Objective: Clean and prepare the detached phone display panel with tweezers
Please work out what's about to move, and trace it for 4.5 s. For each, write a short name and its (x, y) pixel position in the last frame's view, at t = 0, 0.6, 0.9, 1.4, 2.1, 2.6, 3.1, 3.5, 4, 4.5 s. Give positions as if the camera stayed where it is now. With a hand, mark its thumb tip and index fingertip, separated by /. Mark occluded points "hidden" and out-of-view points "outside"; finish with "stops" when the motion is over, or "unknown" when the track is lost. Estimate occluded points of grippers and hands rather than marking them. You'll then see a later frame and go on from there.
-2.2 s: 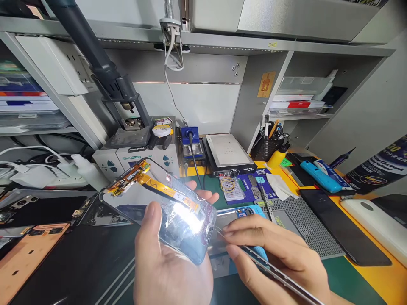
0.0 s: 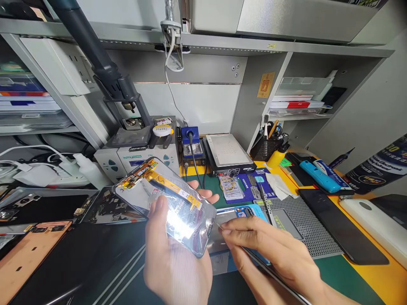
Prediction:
phone display panel with orange flex cable: (168, 206) (168, 205) (168, 205) (168, 204) (168, 203) (167, 203) (169, 204) (168, 204) (170, 204) (181, 204)
metal tweezers: (262, 268) (260, 269) (259, 269) (257, 272) (258, 275) (257, 275) (260, 273) (279, 266) (308, 230) (315, 242)
left hand: (160, 195)/(183, 188) (162, 192)/(182, 187) (163, 191)/(183, 188) (167, 193)/(183, 189) (174, 192)/(184, 191) (179, 193)/(187, 190) (177, 194)/(188, 191) (176, 194)/(190, 189) (158, 192)/(184, 189) (155, 190)/(190, 186)
right hand: (241, 247)/(231, 243) (239, 253)/(226, 248) (236, 250)/(222, 242) (236, 254)/(224, 246) (238, 253)/(224, 246) (237, 252)/(224, 244) (237, 249)/(224, 243) (238, 236)/(228, 234) (242, 215)/(236, 229) (245, 248)/(238, 254)

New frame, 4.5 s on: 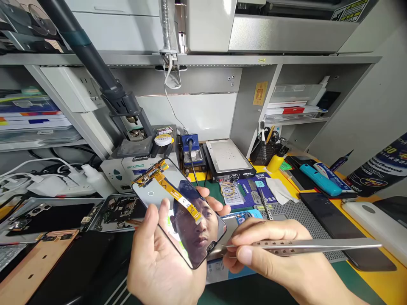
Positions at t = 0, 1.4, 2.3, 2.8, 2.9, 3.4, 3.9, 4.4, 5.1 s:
metal tweezers: (302, 246) (303, 254) (305, 265) (305, 274) (306, 274) (310, 270) (311, 264) (312, 265) (312, 261)
left hand: (155, 198)/(188, 194) (161, 201)/(194, 197) (162, 207)/(195, 196) (160, 210)/(193, 198) (162, 207)/(194, 197) (159, 203)/(189, 208) (159, 202)/(187, 205) (161, 203)/(185, 197) (164, 201)/(189, 197)
right hand: (239, 252)/(233, 258) (236, 249)/(237, 257) (240, 248)/(237, 263) (240, 247)/(235, 262) (243, 248)/(238, 264) (240, 248)/(236, 262) (240, 249)/(243, 261) (242, 249)/(248, 265) (241, 247)/(247, 261)

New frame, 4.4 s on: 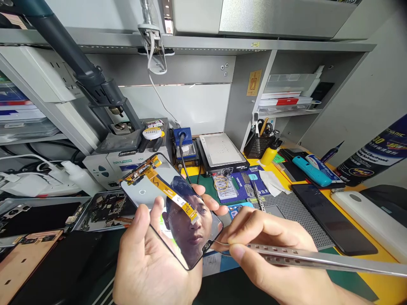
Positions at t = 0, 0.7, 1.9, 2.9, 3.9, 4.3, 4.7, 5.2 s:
phone display panel with orange flex cable: (174, 208) (174, 209) (170, 209) (151, 210) (169, 203) (166, 205) stops
metal tweezers: (302, 258) (302, 254) (293, 277) (299, 253) (294, 244) (302, 244) stops
left hand: (144, 200)/(173, 192) (147, 197)/(178, 192) (147, 201)/(183, 195) (142, 200)/(172, 193) (183, 191)/(189, 191) (184, 199)/(168, 190) (189, 195)/(171, 182) (186, 196)/(170, 181)
right hand: (232, 244)/(237, 261) (230, 242)/(236, 257) (233, 246)/(231, 266) (261, 223)/(233, 229) (250, 225)/(256, 226) (256, 228)/(270, 228) (258, 225)/(270, 227) (259, 222)/(268, 228)

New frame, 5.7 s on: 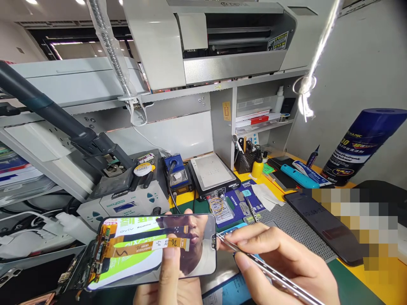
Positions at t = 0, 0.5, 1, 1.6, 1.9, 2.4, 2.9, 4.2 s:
phone display panel with orange flex cable: (155, 247) (155, 247) (155, 247) (157, 246) (157, 246) (157, 245) (163, 245) (165, 243)
metal tweezers: (270, 271) (270, 272) (270, 272) (271, 273) (270, 272) (261, 273) (257, 282) (258, 283)
left hand: (169, 236)/(158, 218) (167, 236)/(155, 219) (170, 231)/(174, 224) (169, 235)/(168, 220) (172, 229)/(171, 221) (168, 232)/(164, 227) (169, 233)/(173, 232) (177, 227)/(173, 224)
right hand: (239, 257)/(244, 263) (237, 254)/(241, 260) (238, 251)/(238, 259) (238, 251)/(236, 259) (236, 252)/(236, 258) (236, 259)/(239, 254) (240, 267)/(242, 277) (243, 266)/(231, 273)

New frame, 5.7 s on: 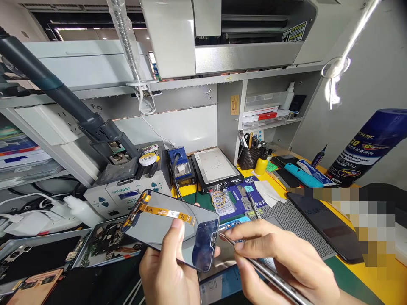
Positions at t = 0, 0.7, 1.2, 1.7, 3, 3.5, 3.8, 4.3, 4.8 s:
phone display panel with orange flex cable: (172, 229) (173, 229) (176, 227) (184, 228) (171, 226) (170, 227) (170, 226) (163, 231) (164, 231)
metal tweezers: (264, 271) (265, 273) (257, 276) (265, 278) (267, 271) (268, 272) (265, 274) (302, 271) (303, 272)
left hand: (181, 214)/(174, 211) (181, 214)/(177, 213) (183, 213)/(180, 214) (188, 215)/(190, 214) (182, 213)/(180, 209) (180, 214)/(180, 212) (180, 215)/(181, 212) (180, 222)/(173, 228) (180, 224)/(172, 222)
right hand: (248, 257)/(235, 258) (249, 260)/(236, 263) (243, 264)/(236, 257) (244, 258)/(239, 252) (243, 256)/(236, 256) (246, 254)/(238, 259) (242, 257)/(235, 257) (245, 252)/(244, 256) (245, 246)/(246, 263)

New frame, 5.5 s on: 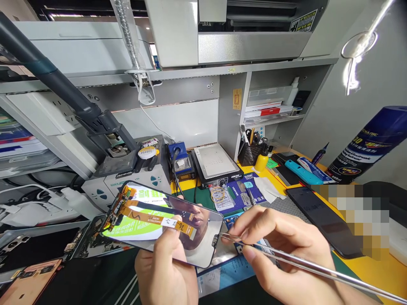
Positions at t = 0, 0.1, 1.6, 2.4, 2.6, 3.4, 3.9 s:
metal tweezers: (305, 267) (305, 267) (304, 268) (304, 268) (301, 270) (306, 264) (294, 269)

